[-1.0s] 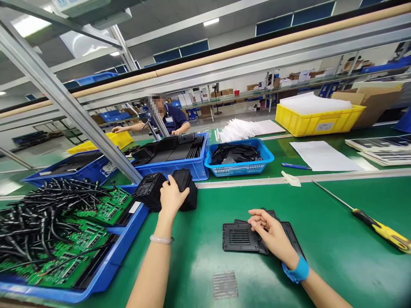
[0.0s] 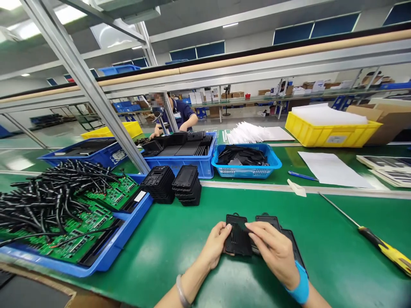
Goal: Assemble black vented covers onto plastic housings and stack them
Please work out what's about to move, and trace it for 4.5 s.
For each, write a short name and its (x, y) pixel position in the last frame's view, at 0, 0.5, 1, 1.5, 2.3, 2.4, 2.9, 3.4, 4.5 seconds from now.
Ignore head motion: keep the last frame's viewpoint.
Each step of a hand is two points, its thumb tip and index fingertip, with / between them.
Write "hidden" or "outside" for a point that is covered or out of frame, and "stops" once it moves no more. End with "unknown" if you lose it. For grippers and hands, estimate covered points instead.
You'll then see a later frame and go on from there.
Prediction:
black vented plastic cover: (238, 236) (237, 232) (242, 237) (243, 236) (186, 172) (189, 172) (184, 175) stops
black vented plastic cover: hidden hidden hidden hidden (246, 241) (246, 241) (239, 226) (201, 213) (222, 241)
thin black mesh sheet: hidden hidden hidden hidden hidden hidden hidden (230, 161) (229, 210)
left hand: (232, 224)/(231, 229) (237, 228)/(233, 225) (238, 231)/(234, 230) (238, 233)/(234, 227) (188, 178)/(174, 165) (194, 179)/(180, 165) (237, 245)/(242, 211) (201, 212)/(203, 209) (212, 230)/(219, 229)
right hand: (252, 237)/(244, 229) (243, 241)/(237, 233) (239, 244)/(240, 220) (244, 238)/(247, 213) (252, 231)/(249, 222) (264, 223)/(259, 217) (264, 252)/(260, 225) (233, 170)/(232, 169) (231, 204)/(233, 209)

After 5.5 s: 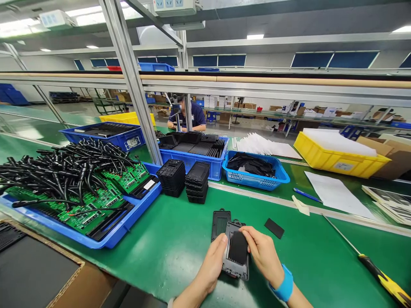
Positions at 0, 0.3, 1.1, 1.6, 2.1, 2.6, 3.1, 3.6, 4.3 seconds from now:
black vented plastic cover: (237, 252) (237, 250) (237, 243) (247, 241) (204, 170) (202, 170) (202, 170) (202, 170) hidden
black vented plastic cover: (220, 225) (220, 225) (220, 225) (220, 225) (220, 225) (227, 228) (243, 240) (245, 243) (201, 166)
thin black mesh sheet: (238, 247) (237, 249) (237, 242) (247, 239) hidden hidden hidden hidden hidden
thin black mesh sheet: (274, 228) (274, 228) (274, 228) (274, 228) (273, 224) (266, 226) (244, 237) (247, 239) hidden
left hand: (228, 235)/(230, 235) (236, 245)/(236, 233) (235, 235)/(231, 227) (248, 263)/(235, 221) (213, 178)/(205, 163) (227, 253)/(234, 208) (243, 271)/(242, 212) (247, 274)/(247, 217) (205, 177)/(208, 156)
right hand: (244, 232)/(237, 232) (243, 237)/(243, 221) (235, 258)/(238, 228) (251, 235)/(252, 226) (274, 221)/(271, 215) (268, 223)/(266, 218) (248, 234)/(243, 227) (246, 237)/(246, 225) (232, 250)/(241, 220)

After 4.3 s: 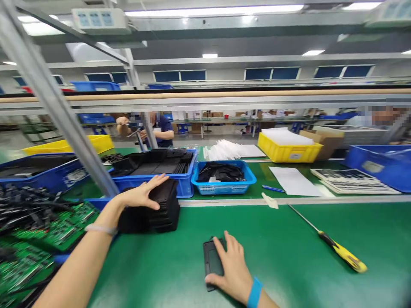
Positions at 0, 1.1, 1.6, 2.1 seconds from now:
black vented plastic cover: (214, 263) hidden hidden (193, 278)
thin black mesh sheet: hidden hidden (229, 173) (220, 186)
right hand: (207, 284)/(215, 240) (231, 176)/(234, 171) (230, 178)/(230, 172) (225, 181)/(223, 179)

